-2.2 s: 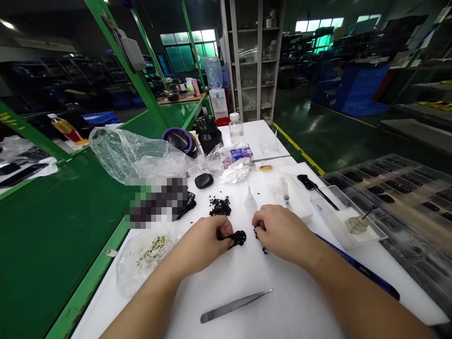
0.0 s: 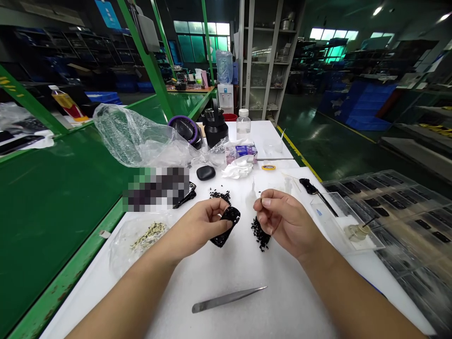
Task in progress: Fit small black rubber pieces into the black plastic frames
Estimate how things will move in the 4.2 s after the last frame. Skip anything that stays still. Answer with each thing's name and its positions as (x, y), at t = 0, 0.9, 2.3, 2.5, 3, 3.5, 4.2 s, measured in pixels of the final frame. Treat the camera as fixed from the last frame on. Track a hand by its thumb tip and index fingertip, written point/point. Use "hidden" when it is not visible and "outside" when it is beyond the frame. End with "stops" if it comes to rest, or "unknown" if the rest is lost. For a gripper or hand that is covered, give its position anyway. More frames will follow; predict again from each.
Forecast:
small black rubber piece: (261, 195) (262, 205) (244, 215) (244, 216) hidden hidden hidden
left hand: (234, 223)/(229, 221) (236, 221)/(229, 220) (232, 220)/(237, 220) (232, 221)/(237, 222) (234, 226)/(237, 228) (233, 232)/(231, 238) (235, 228)/(238, 211)
right hand: (260, 199)/(262, 201) (265, 210)/(266, 201) (244, 219)/(245, 216) (243, 222)/(244, 217) (238, 230)/(240, 228) (236, 240)/(239, 239) (238, 225)/(238, 227)

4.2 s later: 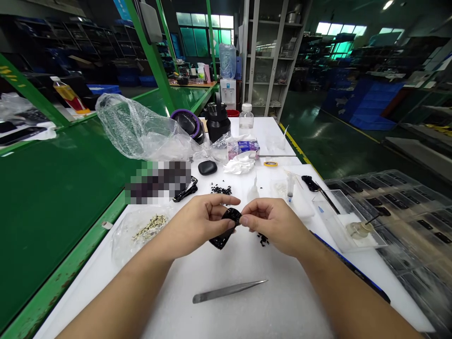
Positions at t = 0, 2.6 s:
black plastic frame: (225, 228) (248, 225)
thin metal applicator stick: (371, 219) (298, 218)
left hand: (237, 222)/(239, 205) (241, 208)/(239, 209)
right hand: (239, 219)/(240, 221) (322, 222)/(325, 211)

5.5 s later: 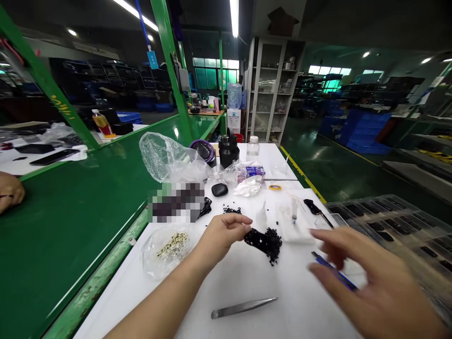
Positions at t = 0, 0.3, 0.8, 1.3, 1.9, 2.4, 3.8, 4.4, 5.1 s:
black plastic frame: (260, 240) (260, 234) (257, 232) (258, 231) (258, 229) (269, 220) (266, 221) stops
left hand: (254, 227)/(252, 225) (248, 219)/(245, 215) (247, 219)/(244, 217) (245, 220)/(244, 216) (247, 221)/(246, 218) (219, 220)/(221, 226) (243, 213)/(244, 212) (246, 217)/(246, 216) (249, 214)/(250, 214)
right hand: (310, 261)/(310, 239) (255, 242)/(257, 211) (259, 240)/(258, 224) (258, 240)/(258, 222) (261, 239)/(258, 221) (269, 228)/(270, 211) (267, 230)/(267, 212) (268, 231)/(270, 213) (266, 231)/(270, 215)

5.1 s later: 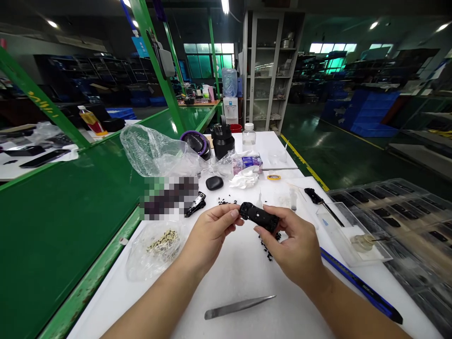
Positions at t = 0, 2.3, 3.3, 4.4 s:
black plastic frame: (259, 218) (261, 238) (258, 235) (257, 222)
thin metal applicator stick: (380, 239) (266, 247) (430, 239) (371, 234)
left hand: (240, 209)/(242, 209) (248, 228)/(246, 220) (248, 221)/(245, 217) (243, 214)/(240, 209)
right hand: (260, 227)/(263, 209) (284, 253)/(279, 246) (437, 239)/(445, 238) (256, 233)/(253, 213)

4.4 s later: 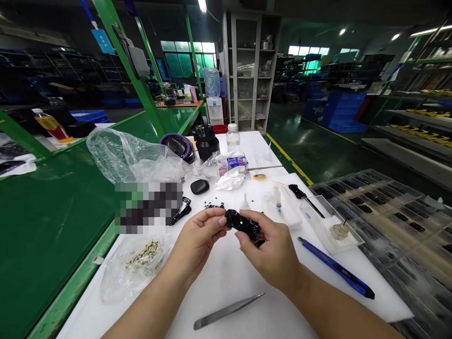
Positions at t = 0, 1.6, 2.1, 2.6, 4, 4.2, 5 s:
black plastic frame: (242, 224) (238, 233) (244, 246) (249, 250) (238, 240) (234, 238) (236, 230)
thin metal applicator stick: (344, 224) (344, 224) (349, 225) (272, 245) (373, 224) (369, 225) (350, 228)
left hand: (228, 218)/(225, 213) (227, 220)/(220, 213) (235, 230)/(229, 223) (237, 235)/(233, 227) (229, 225)/(225, 217) (226, 222)/(222, 215) (224, 217)/(219, 212)
right hand: (242, 235)/(238, 215) (359, 235)/(360, 214) (352, 220)/(353, 219) (279, 256)/(278, 252) (391, 222)/(391, 217) unknown

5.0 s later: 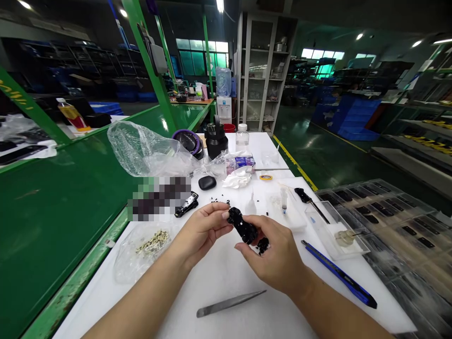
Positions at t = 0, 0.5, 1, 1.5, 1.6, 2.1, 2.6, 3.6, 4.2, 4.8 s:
black plastic frame: (242, 226) (242, 225) (240, 222) (241, 220) (240, 220) (237, 232) (232, 239) (236, 244) (256, 268) (254, 267)
small clear syringe: (284, 201) (284, 201) (284, 201) (284, 201) (284, 201) (284, 201) (284, 201) (284, 201) (297, 215) (286, 218)
left hand: (232, 213)/(226, 208) (231, 212)/(226, 207) (228, 210)/(225, 208) (229, 210)/(223, 208) (228, 209)/(224, 209) (239, 234)/(240, 226) (240, 235)/(239, 223) (242, 239)/(241, 227) (264, 265)/(266, 247) (261, 264)/(265, 249)
right hand: (242, 246)/(241, 223) (243, 243)/(239, 216) (247, 241)/(240, 214) (249, 238)/(241, 212) (250, 238)/(240, 213) (244, 245)/(236, 216) (251, 212)/(253, 193) (286, 192)/(289, 179) (316, 189)/(300, 234) (297, 194)/(289, 234)

